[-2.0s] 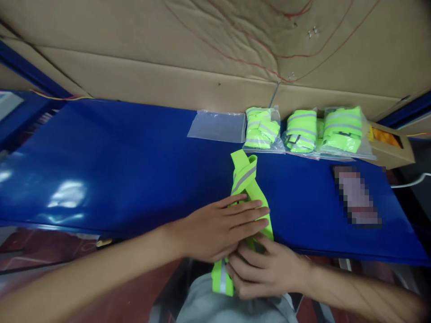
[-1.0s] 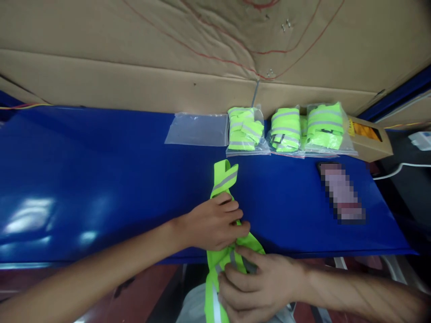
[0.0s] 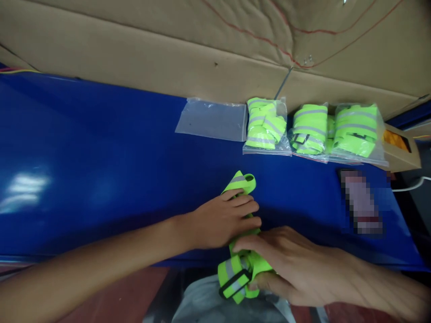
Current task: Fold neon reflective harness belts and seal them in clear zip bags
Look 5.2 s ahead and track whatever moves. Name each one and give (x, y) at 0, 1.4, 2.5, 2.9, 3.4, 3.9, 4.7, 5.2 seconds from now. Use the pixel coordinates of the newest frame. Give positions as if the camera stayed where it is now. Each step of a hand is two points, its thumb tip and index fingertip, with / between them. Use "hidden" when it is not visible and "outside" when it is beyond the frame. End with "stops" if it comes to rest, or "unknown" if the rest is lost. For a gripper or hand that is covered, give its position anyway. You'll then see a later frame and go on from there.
neon reflective harness belt: (242, 240) (241, 241) (233, 224) (232, 219) (243, 222) (249, 205) (257, 189) (289, 162)
clear zip bag: (213, 120) (213, 120) (213, 120) (213, 120) (213, 120) (213, 120) (213, 120) (193, 124)
left hand: (251, 229)/(253, 226) (247, 214)/(252, 214) (243, 201)/(255, 195) (241, 213)/(255, 190) (233, 230)/(258, 200) (233, 214)/(264, 185) (250, 147)/(258, 110) (224, 144)/(220, 146)
right hand: (254, 283)/(239, 260) (243, 273)/(232, 238) (232, 246)/(233, 228) (233, 221)/(231, 175) (232, 222)/(235, 181) (236, 212)/(239, 180) (254, 185)/(253, 165) (299, 149)/(303, 139)

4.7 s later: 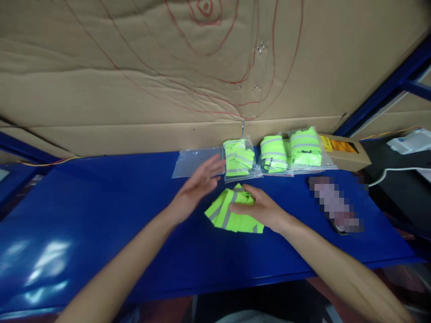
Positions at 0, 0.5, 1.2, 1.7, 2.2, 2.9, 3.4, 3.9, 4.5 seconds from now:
neon reflective harness belt: (234, 210) (258, 182) (243, 195) (237, 197) (231, 195) (231, 202) (241, 187) (237, 188) (220, 189)
clear zip bag: (195, 162) (184, 170) (200, 188) (209, 170) (207, 170) (195, 192) (214, 166) (212, 168) (210, 179)
left hand: (218, 180)/(220, 155) (207, 180)/(206, 181) (223, 189)/(218, 197) (223, 194)/(223, 194) (227, 197)/(226, 199) (232, 204)/(233, 206) (238, 203)/(237, 195) (228, 202)/(233, 200) (227, 190)/(233, 184)
right hand: (228, 207)/(231, 191) (255, 173)/(267, 162) (240, 186)/(243, 176) (234, 202)/(241, 199) (236, 201)/(235, 190) (230, 212)/(230, 206) (241, 183)/(240, 176) (243, 195)/(237, 179) (228, 202)/(229, 191)

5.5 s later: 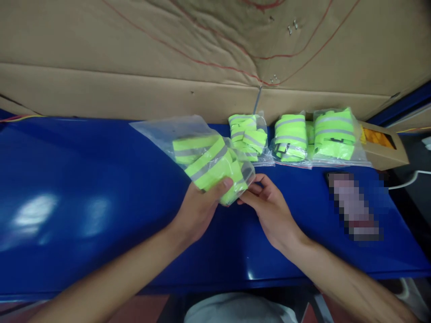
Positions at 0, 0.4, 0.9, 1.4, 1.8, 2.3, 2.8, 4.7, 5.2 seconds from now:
neon reflective harness belt: (211, 165) (212, 163) (209, 158) (210, 163) (207, 162) (206, 158) (203, 157) (198, 156) (209, 165)
clear zip bag: (199, 156) (214, 167) (212, 163) (213, 167) (211, 166) (211, 164) (209, 163) (195, 157) (214, 170)
left hand: (230, 176)/(233, 170) (239, 185)/(247, 183) (237, 189)/(239, 173) (226, 173)/(237, 170) (229, 177)/(233, 173) (229, 180)/(235, 173) (231, 183)/(239, 184) (232, 185)/(235, 189) (229, 176)/(238, 185)
right hand: (236, 189)/(247, 184) (234, 192)/(254, 189) (240, 204)/(243, 176) (246, 191)/(244, 174) (256, 177)/(261, 175) (249, 181)/(258, 176) (235, 197)/(241, 200) (230, 214)/(231, 199) (236, 201)/(236, 205)

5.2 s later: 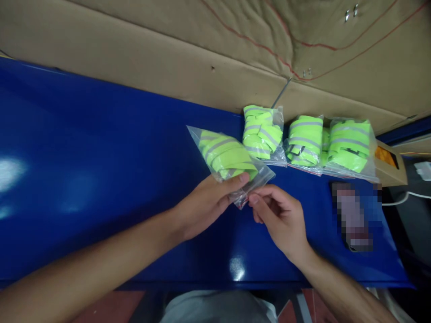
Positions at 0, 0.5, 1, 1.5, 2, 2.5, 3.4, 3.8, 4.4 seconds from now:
neon reflective harness belt: (227, 156) (229, 161) (236, 174) (242, 244) (244, 228) (240, 224) (240, 233) (241, 235) (246, 231)
clear zip bag: (230, 162) (236, 165) (243, 178) (255, 238) (245, 222) (241, 216) (241, 226) (242, 227) (246, 223)
left hand: (250, 172)/(255, 183) (243, 208)/(257, 189) (258, 230)/(279, 200) (260, 219)/(273, 218) (253, 181)/(246, 185) (244, 172)/(238, 179) (252, 186)/(245, 191) (250, 185)/(245, 190) (251, 182)/(242, 188)
right hand: (250, 200)/(249, 204) (254, 212)/(249, 190) (261, 218)/(269, 206) (286, 248)/(285, 216) (280, 200)/(278, 198) (280, 190)/(284, 195) (282, 201)/(288, 204) (281, 201)/(287, 204) (287, 198)/(293, 203)

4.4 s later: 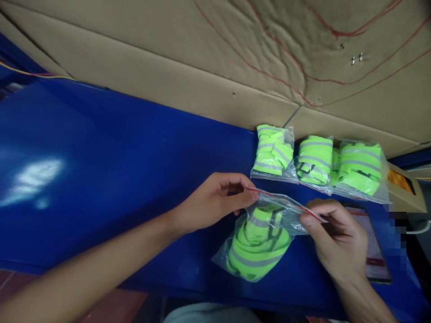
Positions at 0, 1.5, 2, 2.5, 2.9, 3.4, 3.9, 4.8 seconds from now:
neon reflective harness belt: (259, 243) (254, 261) (247, 260) (249, 264) (250, 271) (249, 274) (250, 279) (260, 267)
clear zip bag: (259, 236) (255, 253) (248, 252) (250, 257) (250, 262) (249, 266) (250, 270) (259, 260)
left hand: (266, 197)/(257, 201) (274, 216)/(257, 221) (274, 214)/(264, 211) (274, 225)/(265, 222) (272, 228)/(266, 226) (271, 231)/(267, 230) (270, 237)/(270, 222) (269, 225)/(259, 227)
right hand: (298, 215)/(305, 220) (290, 224)/(294, 228) (291, 219)/(293, 224) (286, 224)/(290, 230) (279, 227)/(285, 233) (275, 231)/(280, 234) (271, 235)/(273, 238) (275, 225)/(278, 228)

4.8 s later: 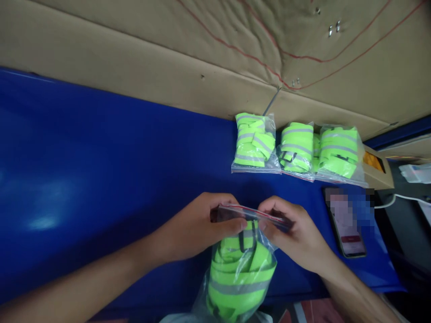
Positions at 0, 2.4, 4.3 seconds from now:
neon reflective harness belt: (241, 271) (248, 264) (261, 207)
clear zip bag: (240, 264) (249, 258) (265, 200)
left hand: (250, 224)/(241, 226) (241, 220)/(239, 214) unknown
right hand: (257, 222)/(260, 225) (258, 224)/(258, 222) (280, 238)/(260, 189)

